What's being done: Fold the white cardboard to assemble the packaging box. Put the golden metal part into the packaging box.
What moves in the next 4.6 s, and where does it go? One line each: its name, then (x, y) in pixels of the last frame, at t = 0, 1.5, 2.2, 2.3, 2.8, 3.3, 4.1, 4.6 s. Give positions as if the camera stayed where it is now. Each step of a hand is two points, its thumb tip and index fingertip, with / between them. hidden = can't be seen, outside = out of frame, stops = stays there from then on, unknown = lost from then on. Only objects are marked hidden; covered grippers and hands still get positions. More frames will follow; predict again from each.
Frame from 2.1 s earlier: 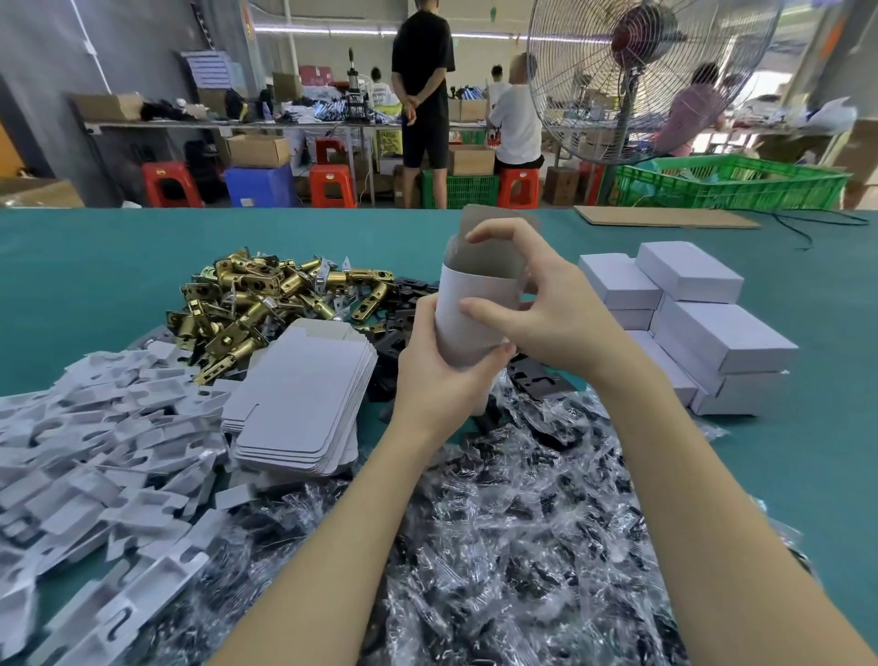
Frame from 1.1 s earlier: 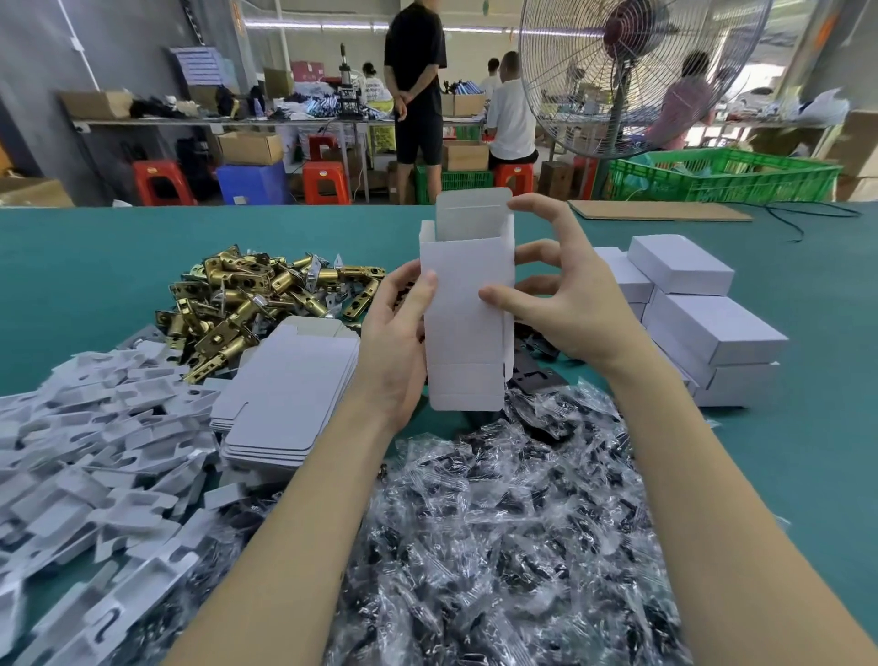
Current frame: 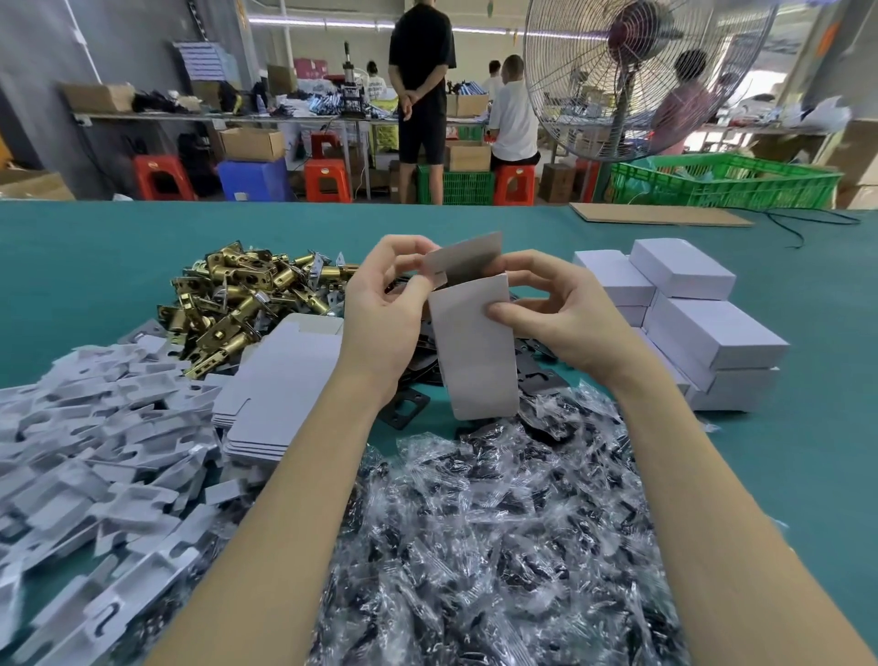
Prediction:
white cardboard packaging box: (473, 331) (476, 341) (482, 343) (483, 339) (526, 311) (487, 321) (466, 345) (468, 317)
left hand: (427, 270)/(437, 253) (470, 291)/(461, 277) (465, 287)/(469, 276) (464, 285)/(468, 271) (475, 332)/(494, 285) (455, 327)/(457, 318) (441, 341)/(456, 340) (450, 350)/(464, 336)
right hand: (491, 308)/(485, 274) (490, 296)/(488, 243) (496, 290)/(489, 274) (496, 285)/(489, 270) (530, 314)/(523, 318) (519, 301)/(510, 354) (385, 313)/(366, 307) (375, 323)/(373, 316)

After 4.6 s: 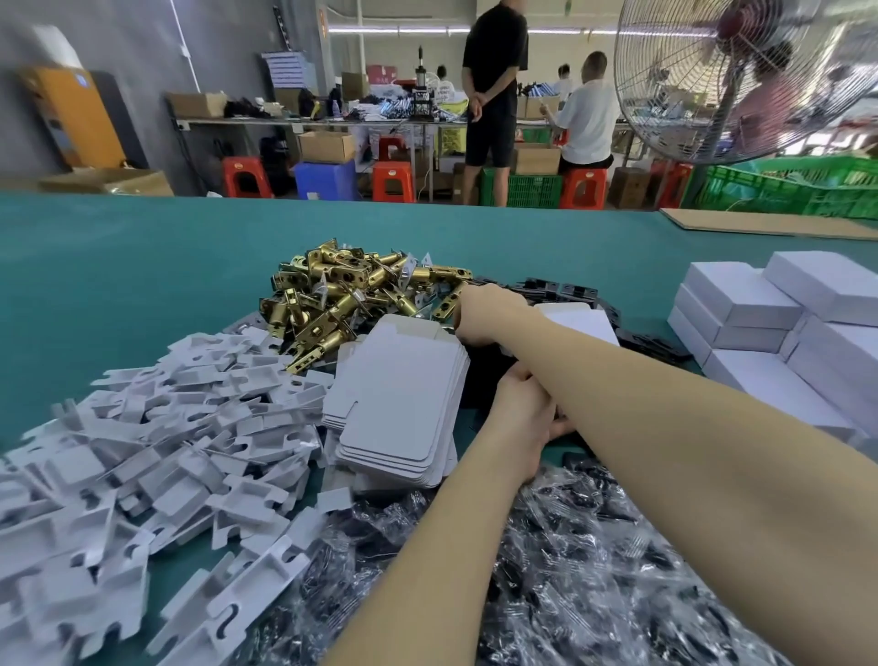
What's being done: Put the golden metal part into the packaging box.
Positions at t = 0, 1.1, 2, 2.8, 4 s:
white cardboard packaging box: (579, 330) (639, 354) (570, 333) (580, 341) (585, 338)
golden metal latch: hidden (671, 289) (684, 225) (626, 253) hidden
left hand: (558, 365)/(572, 350) (588, 343)/(584, 351) (590, 409)/(572, 358) (603, 412)/(586, 374) (603, 406)/(590, 370)
right hand: (465, 328)/(462, 320) (661, 290)/(674, 276) (691, 230)/(705, 200) (652, 229)/(647, 222) (615, 326)/(564, 319)

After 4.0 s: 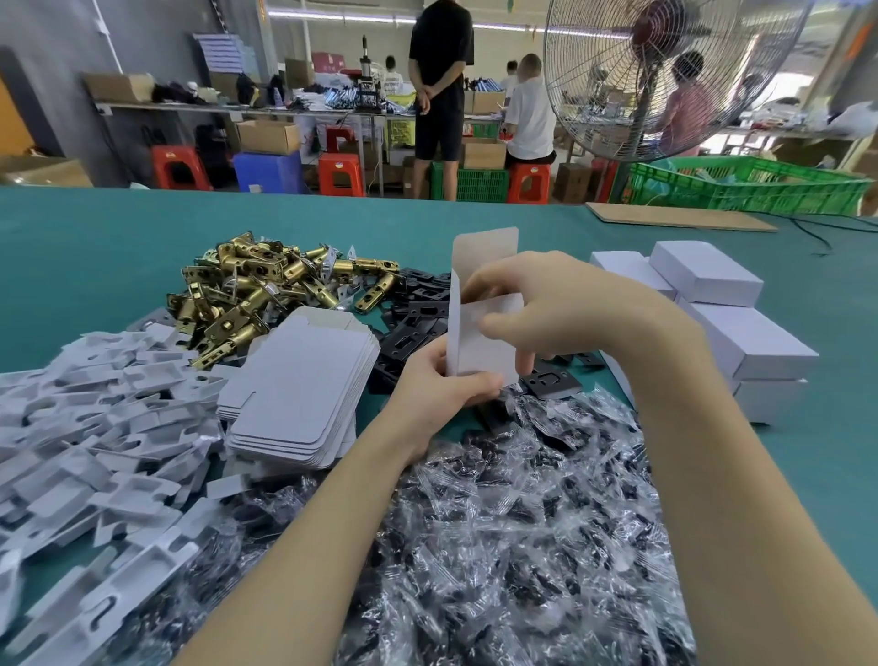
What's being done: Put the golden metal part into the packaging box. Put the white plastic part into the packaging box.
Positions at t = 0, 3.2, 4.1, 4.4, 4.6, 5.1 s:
white cardboard packaging box: (483, 323) (474, 364) (472, 322) (473, 321) (475, 323) (453, 322)
white plastic part: hidden (360, 274) (485, 274) (487, 286) hidden hidden
left hand: (500, 385)/(489, 352) (495, 387)/(473, 340) (486, 372)/(470, 333) (493, 351)/(477, 329) (494, 349)/(480, 328) (471, 337)/(457, 332)
right hand: (495, 310)/(453, 305) (347, 272)/(352, 258) (485, 260)/(485, 261) (500, 274)/(488, 281) (500, 275)/(484, 278) (523, 305)/(512, 304)

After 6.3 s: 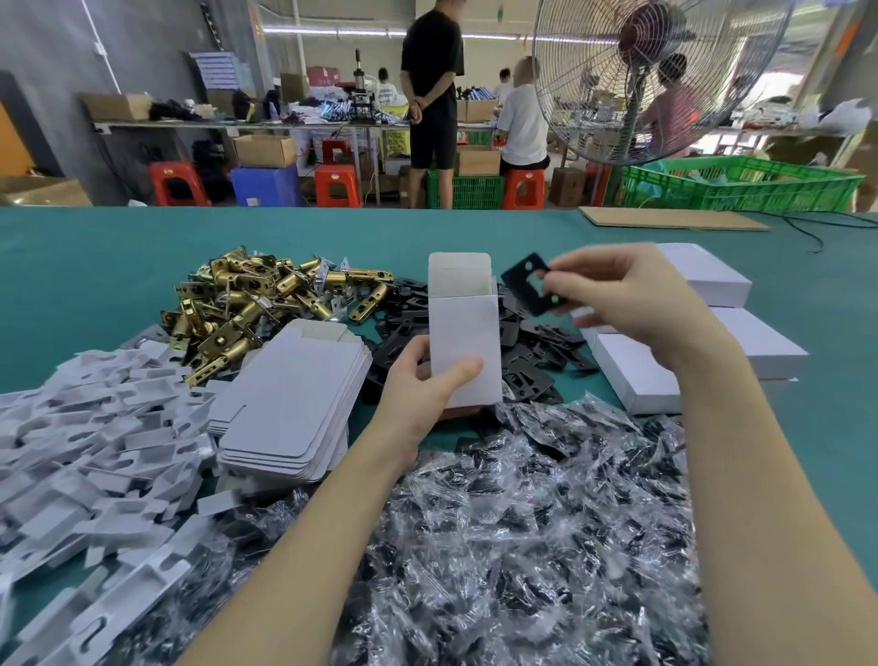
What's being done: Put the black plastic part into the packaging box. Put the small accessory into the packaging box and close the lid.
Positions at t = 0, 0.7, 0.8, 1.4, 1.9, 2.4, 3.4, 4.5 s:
white cardboard packaging box: (464, 338) (481, 345) (484, 346) (493, 358) (497, 358) (452, 314) (464, 327) (464, 324)
black plastic plate: (532, 284) (471, 304) (473, 302) (501, 295) hidden hidden hidden hidden
left hand: (481, 360)/(456, 339) (492, 373)/(480, 342) (493, 374)/(481, 340) (494, 359)/(490, 355) (498, 365)/(494, 356) (474, 344)/(450, 322) (478, 352)/(463, 307) (481, 358)/(471, 322)
right hand: (546, 283)/(542, 277) (488, 296)/(474, 306) (492, 291)/(480, 303) (525, 296)/(509, 304) (538, 299)/(503, 318) (528, 338)/(519, 345) (566, 318)/(534, 285) (495, 267)/(477, 267)

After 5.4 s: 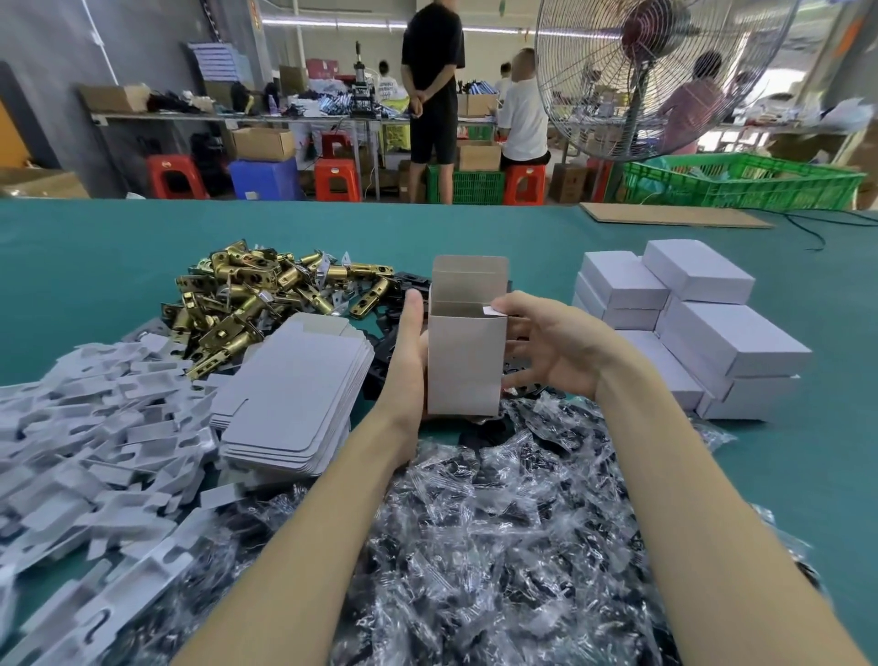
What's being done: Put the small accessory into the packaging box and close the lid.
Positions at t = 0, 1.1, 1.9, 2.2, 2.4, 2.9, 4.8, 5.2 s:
white cardboard packaging box: (465, 354) (469, 357) (468, 359) (467, 360) (468, 360) (468, 361) (653, 342) (652, 345)
left hand: (419, 293)/(485, 318) (437, 289)/(485, 329) (433, 292)/(478, 339) (428, 293)/(477, 335) (434, 292)/(477, 338) (428, 295)/(478, 337) (642, 338)/(633, 330) unknown
right hand: (488, 309)/(471, 313) (477, 292)/(457, 281) (489, 313)/(456, 301) (454, 301)/(429, 291) (463, 299)/(440, 294) (460, 323)/(437, 296) unknown

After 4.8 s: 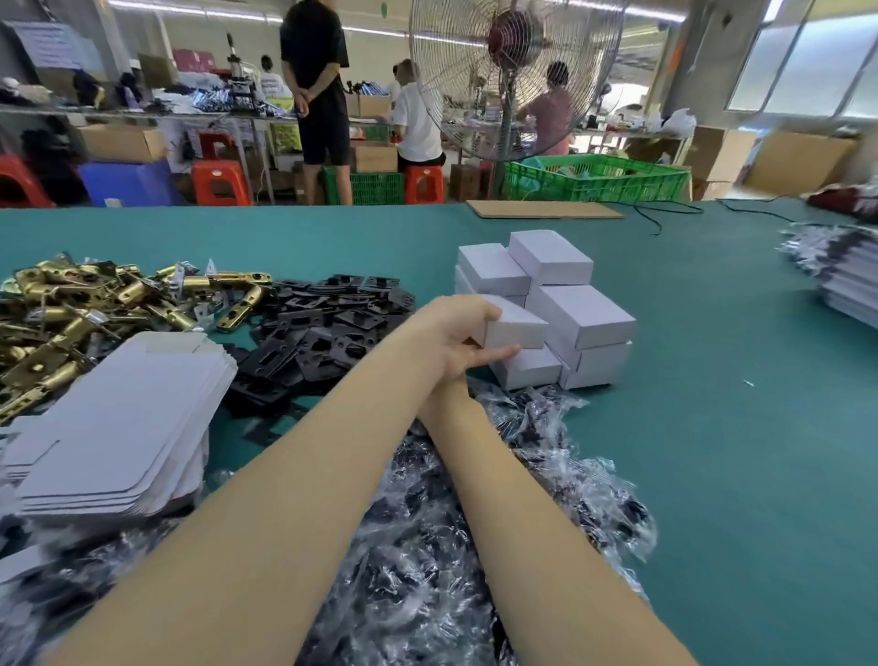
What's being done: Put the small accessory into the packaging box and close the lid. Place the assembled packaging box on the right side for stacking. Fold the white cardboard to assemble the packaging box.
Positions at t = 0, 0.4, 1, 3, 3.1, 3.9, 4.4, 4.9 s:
flat white cardboard box blank: (121, 412) (121, 412) (121, 412) (182, 330) (227, 298) (307, 354) (321, 370) (288, 328)

